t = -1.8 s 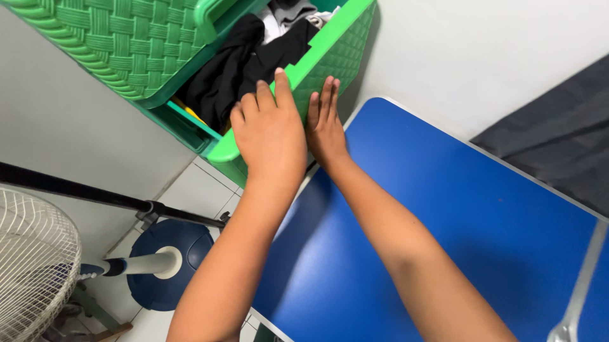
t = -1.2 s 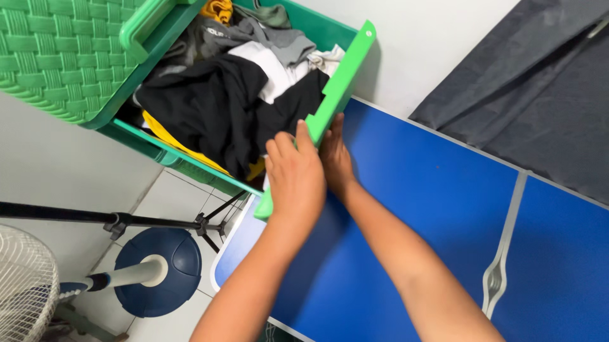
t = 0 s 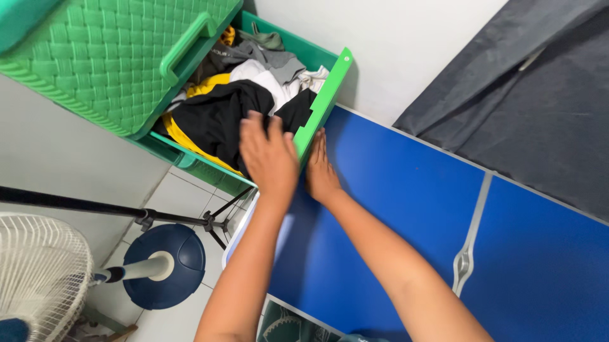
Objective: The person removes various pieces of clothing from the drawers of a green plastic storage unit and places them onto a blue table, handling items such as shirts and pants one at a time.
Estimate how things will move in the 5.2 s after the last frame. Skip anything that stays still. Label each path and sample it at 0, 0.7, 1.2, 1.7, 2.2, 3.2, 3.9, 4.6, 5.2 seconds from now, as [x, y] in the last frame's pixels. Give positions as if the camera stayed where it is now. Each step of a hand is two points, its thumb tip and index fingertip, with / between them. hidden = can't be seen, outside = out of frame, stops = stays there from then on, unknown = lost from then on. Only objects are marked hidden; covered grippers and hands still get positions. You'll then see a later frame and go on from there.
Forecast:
black shirt with white and teal print: [224, 116] [308, 133] [436, 198] [574, 311] [542, 315] [501, 298] [506, 212] [466, 245] [477, 234]
left hand: [288, 135]/[274, 117] [365, 101]/[344, 90] [460, 115]/[453, 123] [478, 165]/[495, 131] [504, 184]/[490, 173] [456, 186]/[455, 175] [479, 162]/[476, 129] [446, 170]/[448, 147] [427, 179]/[431, 154]
right hand: [312, 173]/[321, 133] [363, 113]/[372, 77] [475, 138]/[477, 125] [510, 164]/[531, 153] [491, 202]/[538, 176] [462, 223]/[467, 212] [484, 165]/[502, 140] [448, 172]/[460, 143] [426, 182]/[443, 149]

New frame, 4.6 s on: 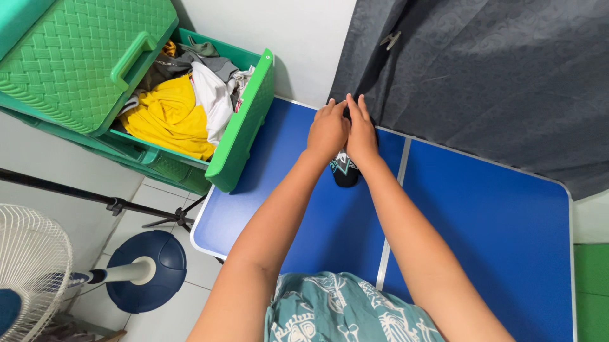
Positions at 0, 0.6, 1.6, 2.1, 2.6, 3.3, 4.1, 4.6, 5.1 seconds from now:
black shirt with white and teal print: [345, 160] [351, 149] [333, 150] stops
white shirt with red print: [212, 99] [212, 99] [212, 99] [206, 101] [218, 98] [234, 98] [287, 107] [265, 136] [265, 136]
left hand: [344, 118]/[344, 101] [329, 126]/[329, 107] [234, 136]/[229, 124] [217, 112]/[225, 109] [182, 97]/[174, 68] [204, 88]/[222, 85] [223, 124]/[222, 119] [209, 137]/[220, 104] [220, 130]/[226, 119]
right hand: [345, 120]/[348, 95] [331, 130]/[336, 101] [242, 151]/[246, 121] [228, 155]/[241, 115] [234, 114]/[236, 103] [221, 118]/[235, 79] [266, 85]/[276, 73] [259, 128]/[265, 119] [255, 125]/[261, 116]

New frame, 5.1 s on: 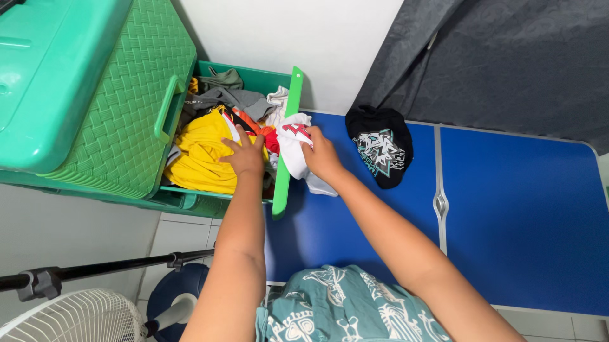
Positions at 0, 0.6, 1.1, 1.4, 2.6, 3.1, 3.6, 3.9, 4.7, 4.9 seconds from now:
white shirt with red print: [299, 147] [297, 156] [298, 143] [324, 127] [452, 160] stops
yellow shirt with red and white trim: [207, 152] [208, 154] [237, 134] [278, 117] [403, 150] stops
left hand: [256, 150]/[259, 138] [242, 141]/[245, 130] [270, 116]/[274, 93] [330, 101]/[334, 76] [455, 102]/[466, 80] [408, 110]/[406, 89] [317, 137]/[310, 118] [281, 146]/[272, 130] [245, 133]/[235, 129] [248, 128]/[244, 121]
right hand: [302, 142]/[306, 132] [300, 140]/[306, 129] [304, 123]/[309, 111] [333, 104]/[335, 91] [464, 103]/[462, 85] [413, 111]/[420, 83] [321, 139]/[320, 112] [289, 153]/[286, 125] [271, 154]/[268, 126] [272, 145]/[274, 118]

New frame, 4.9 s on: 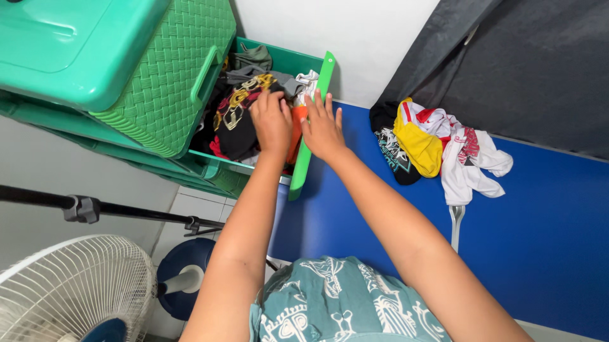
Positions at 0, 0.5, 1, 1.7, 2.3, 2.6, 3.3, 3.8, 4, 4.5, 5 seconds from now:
black shirt with yellow and red print: [243, 112] [288, 119] [342, 108] [343, 113] [341, 112] [354, 110] [380, 124] [416, 130] [394, 134] [379, 136] [377, 97]
left hand: [284, 101]/[280, 94] [322, 83]/[325, 75] [382, 96]/[370, 70] [367, 95]/[366, 80] [359, 78]/[365, 82] [367, 73]/[374, 81] [417, 70]/[421, 76] [435, 135]/[430, 108] [407, 97]/[409, 86] [405, 84]/[411, 83] [366, 46]/[374, 23]
right hand: [303, 121]/[308, 95] [341, 100]/[346, 97] [406, 58]/[405, 70] [369, 83]/[372, 75] [379, 89]/[381, 79] [400, 82]/[408, 83] [499, 44]/[496, 58] [537, 18]/[547, 32] [445, 56]/[459, 58] [410, 100]/[411, 87] [449, 80]/[450, 77]

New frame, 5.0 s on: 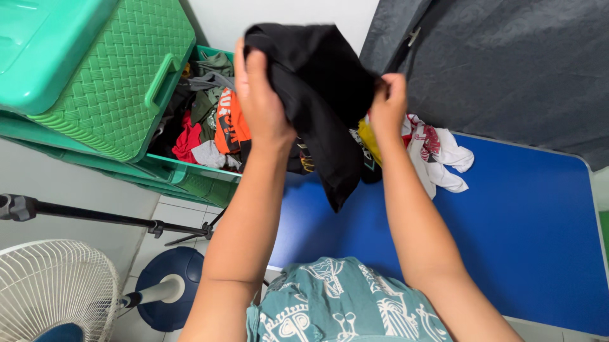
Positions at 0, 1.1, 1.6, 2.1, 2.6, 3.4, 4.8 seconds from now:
black shirt with yellow and red print: [319, 100] [414, 130] [414, 130] [414, 130] [414, 130] [414, 130] hidden
bunch of orange, green and red clothes: [215, 122] [215, 122] [215, 122] [215, 122] [221, 122] [219, 92] [448, 92]
left hand: [256, 49]/[264, 29] [352, 100]/[353, 91] [315, 116]/[317, 99] [250, 127]/[225, 101] [237, 145]/[208, 106] [227, 95]/[206, 81] [467, 115]/[472, 86]
right hand: [381, 81]/[381, 79] [409, 93]/[412, 85] [324, 121]/[327, 90] [261, 134]/[268, 102] [249, 144]/[256, 115] [246, 133]/[255, 99] [487, 125]/[518, 96]

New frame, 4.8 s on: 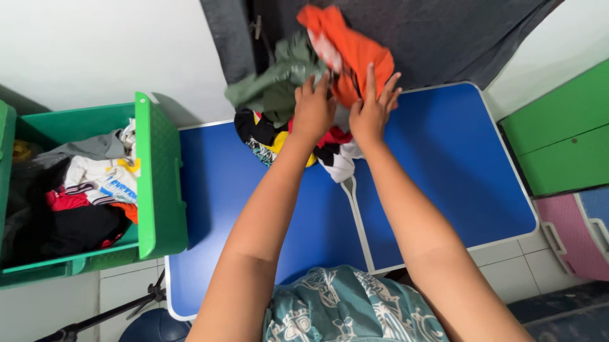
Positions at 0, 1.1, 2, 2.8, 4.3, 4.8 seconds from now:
bunch of orange, green and red clothes: [319, 76] [332, 105] stops
bunch of white striped and printed clothes: [109, 173] [109, 173] [109, 173] [123, 157] [9, 187] [109, 192]
left hand: [334, 100]/[326, 72] [234, 125]/[228, 107] [155, 173]/[131, 152] [160, 170]/[153, 153] [114, 165]/[86, 154] [158, 172]/[148, 159]
right hand: [359, 101]/[370, 66] [246, 126]/[234, 100] [157, 171]/[148, 145] [152, 171]/[144, 147] [122, 212]/[138, 133] [167, 181]/[169, 153]

